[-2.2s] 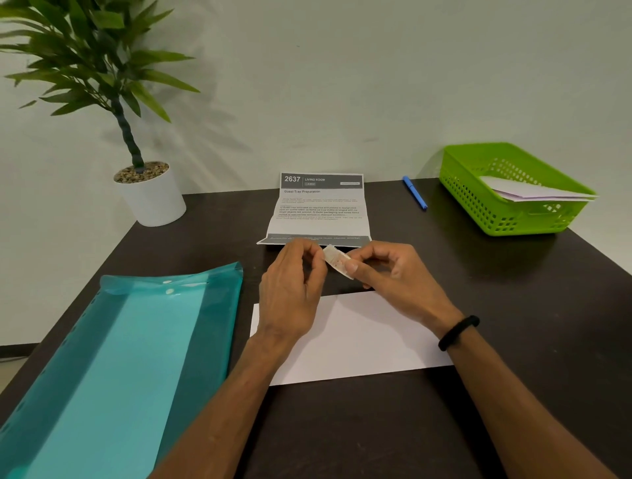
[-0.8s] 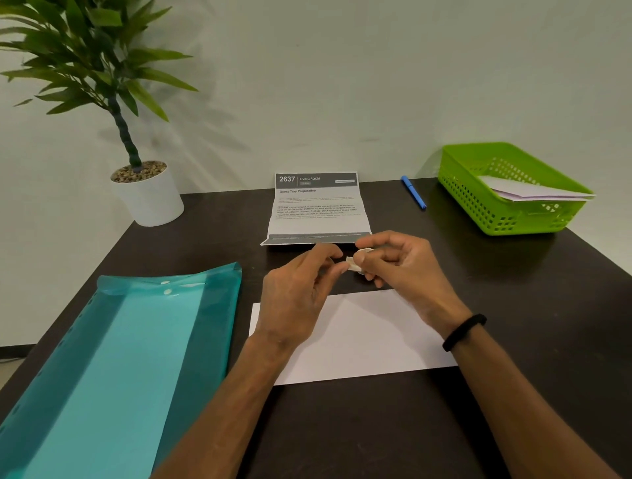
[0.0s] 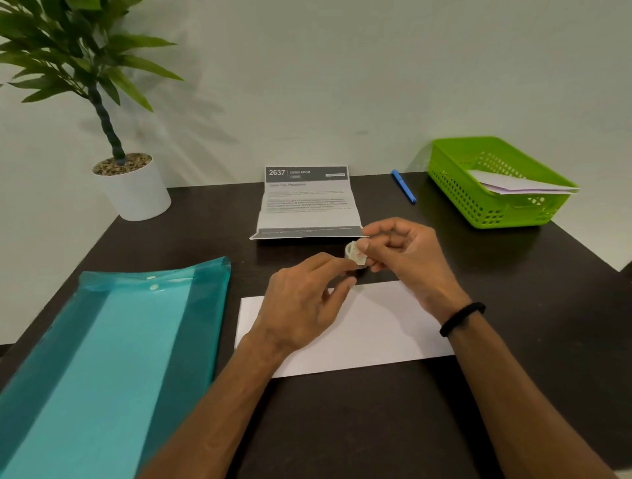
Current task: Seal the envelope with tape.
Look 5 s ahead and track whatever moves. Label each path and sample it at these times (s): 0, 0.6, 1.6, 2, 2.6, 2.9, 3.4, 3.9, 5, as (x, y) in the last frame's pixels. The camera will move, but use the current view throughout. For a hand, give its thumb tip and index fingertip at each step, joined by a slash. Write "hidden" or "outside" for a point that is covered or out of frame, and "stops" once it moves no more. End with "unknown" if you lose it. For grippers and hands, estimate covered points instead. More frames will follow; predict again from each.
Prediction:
left hand: (353, 279)/(355, 262) (375, 309)/(380, 286) (396, 301)/(410, 282) (394, 300)/(410, 284) (393, 300)/(411, 283) (393, 297)/(412, 280) (392, 301)/(412, 285) (395, 301)/(410, 284) (392, 305)/(406, 289)
right hand: (362, 242)/(365, 234) (413, 282)/(419, 269) (417, 291)/(417, 274) (415, 293)/(415, 274) (403, 285)/(414, 271) (403, 288)/(414, 270) (402, 288)/(413, 263) (406, 283)/(417, 262) (420, 295)/(417, 266)

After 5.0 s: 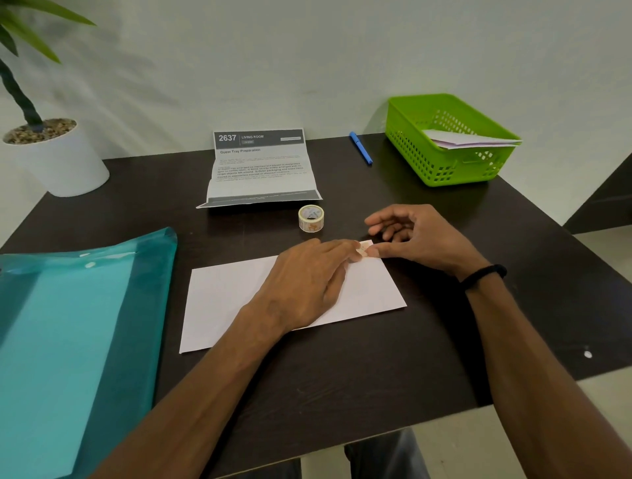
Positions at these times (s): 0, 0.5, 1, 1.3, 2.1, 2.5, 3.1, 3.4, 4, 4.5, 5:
white envelope: (289, 294) (289, 294) (289, 294) (289, 294) (289, 294) (291, 295) (290, 290) (296, 267) (408, 150) (497, 111) (480, 124)
small piece of patterned tape: (362, 251) (364, 250) (363, 251) (365, 250) (364, 251) (367, 253) (369, 236) (367, 192) outside (445, 53) hidden
left hand: (344, 263)/(357, 248) (334, 263)/(349, 256) (333, 263)/(349, 256) (334, 263)/(348, 256) (330, 265)/(349, 258) (263, 317)/(254, 245) (259, 279)/(242, 256) (259, 254)/(240, 241) (359, 180)/(341, 176) (468, 152)/(447, 116) (469, 134)/(454, 125)
right hand: (372, 253)/(369, 225) (358, 236)/(369, 221) (360, 254)/(361, 228) (367, 251)/(365, 228) (389, 216)/(389, 220) (398, 285)/(400, 287) (391, 298)/(403, 293) (407, 287)/(418, 275) (411, 260)/(408, 255) (547, 146)/(547, 140) (536, 135)/(539, 133)

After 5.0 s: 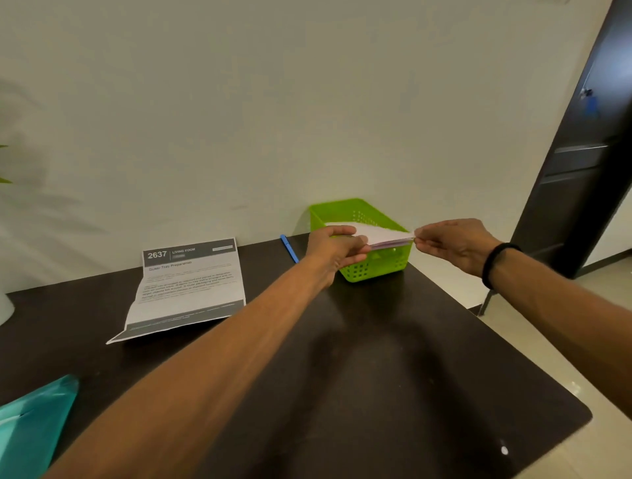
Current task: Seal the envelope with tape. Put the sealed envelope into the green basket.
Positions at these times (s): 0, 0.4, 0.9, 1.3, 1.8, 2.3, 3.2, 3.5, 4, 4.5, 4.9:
small roll of patterned tape: (234, 332) (234, 332) (234, 332) (234, 332) (234, 332) (234, 332) (287, 304) (290, 300) stops
printed paper sheet: (186, 289) (186, 289) (186, 289) (186, 289) (186, 289) (186, 289) (180, 279) (183, 283) (211, 308) (233, 359) (239, 355)
left hand: (365, 243)/(354, 235) (365, 242)/(354, 234) (361, 252)/(353, 249) (361, 252)/(351, 245) (339, 262)/(331, 253) (211, 331)/(199, 330) (151, 308)/(96, 295) (151, 307)/(103, 295) (157, 344)/(175, 352) (63, 433)/(78, 416) (171, 347)/(172, 334)
right hand: (418, 239)/(420, 236) (414, 237)/(419, 233) (398, 234)/(408, 237) (396, 238)/(404, 237) (391, 252)/(393, 242) (278, 332)/(286, 322) (291, 308)/(289, 292) (316, 308)/(307, 285) (278, 304)/(275, 328) (268, 348)/(279, 316) (263, 345)/(268, 316)

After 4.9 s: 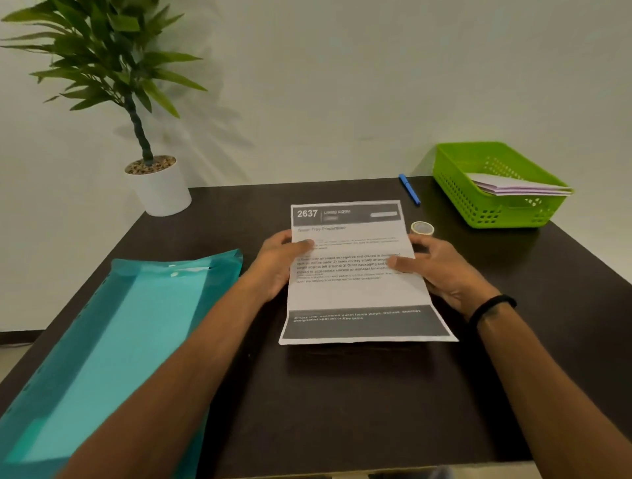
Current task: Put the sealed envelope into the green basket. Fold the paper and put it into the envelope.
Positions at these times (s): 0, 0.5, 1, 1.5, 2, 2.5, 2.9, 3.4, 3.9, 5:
printed paper sheet: (357, 271) (357, 279) (355, 278) (355, 279) (354, 288) (356, 290) (358, 286) (350, 285) (364, 279) (353, 283)
left hand: (312, 246)/(310, 237) (307, 238)/(305, 227) (302, 237)/(300, 226) (308, 238)/(301, 226) (303, 253)/(314, 243) (296, 234)/(305, 224) (309, 232)/(316, 234) (303, 229)/(305, 228) (308, 232)/(309, 226) (288, 207)/(310, 230)
right hand: (390, 263)/(393, 240) (391, 231)/(386, 228) (396, 240)/(399, 229) (396, 243)/(398, 232) (410, 217)/(393, 228) (390, 245)/(394, 226) (394, 241)/(400, 221) (375, 254)/(389, 219) (386, 246)/(403, 213) (392, 246)/(386, 236)

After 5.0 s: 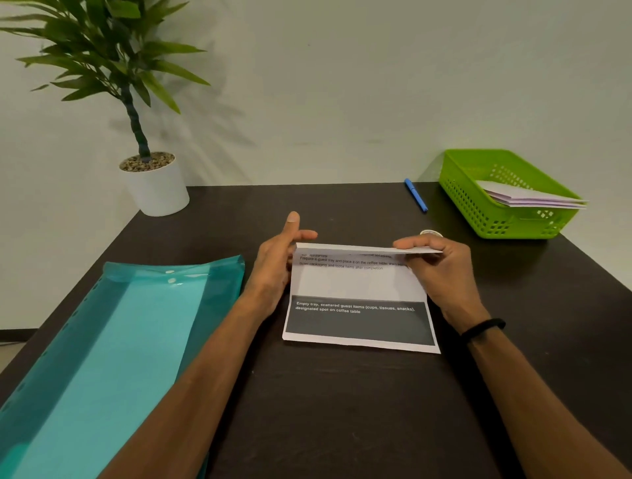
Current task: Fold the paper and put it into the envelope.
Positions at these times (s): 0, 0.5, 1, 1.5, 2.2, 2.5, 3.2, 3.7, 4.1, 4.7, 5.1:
printed paper sheet: (359, 293) (356, 280) (356, 270) (354, 263) (357, 248) (357, 252) (352, 257) (364, 268) (359, 259) (356, 260) (358, 251)
left hand: (297, 213)/(317, 237) (306, 218)/(318, 231) (317, 251)/(306, 227) (312, 240)/(297, 218) (318, 247)/(306, 230) (309, 249)/(309, 236) (289, 232)/(305, 228) (340, 260)/(335, 246) (342, 259)/(340, 250) (342, 260)/(344, 252) (320, 243)/(321, 238)
right hand: (402, 257)/(398, 246) (406, 263)/(393, 253) (417, 256)/(409, 226) (396, 252)/(404, 235) (403, 251)/(405, 238) (408, 251)/(406, 239) (401, 254)/(405, 244) (412, 243)/(421, 229) (380, 260)/(383, 254) (369, 263)/(367, 254) (401, 249)/(399, 246)

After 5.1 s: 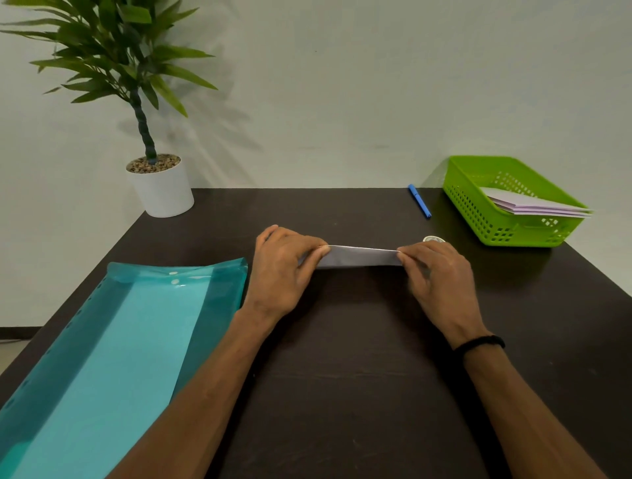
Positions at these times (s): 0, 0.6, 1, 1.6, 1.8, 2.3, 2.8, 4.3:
printed paper sheet: (360, 256) (358, 259) (344, 245) (354, 241) (358, 241) (367, 259) (358, 257) (348, 258)
teal plastic folder: (127, 361) (127, 361) (127, 361) (127, 361) (127, 361) (127, 361) (127, 361) (98, 373)
left hand: (323, 248)/(323, 243) (299, 229)/(304, 235) (359, 259)/(361, 263) (298, 228)/(310, 252) (286, 225)/(303, 242) (338, 247)/(342, 266) (342, 252)/(343, 268) (179, 276)/(146, 232)
right hand: (404, 255)/(402, 252) (404, 250)/(401, 247) (390, 255)/(389, 245) (393, 263)/(389, 259) (396, 264)/(392, 259) (394, 269)/(406, 254) (374, 277)/(379, 272) (198, 264)/(206, 262)

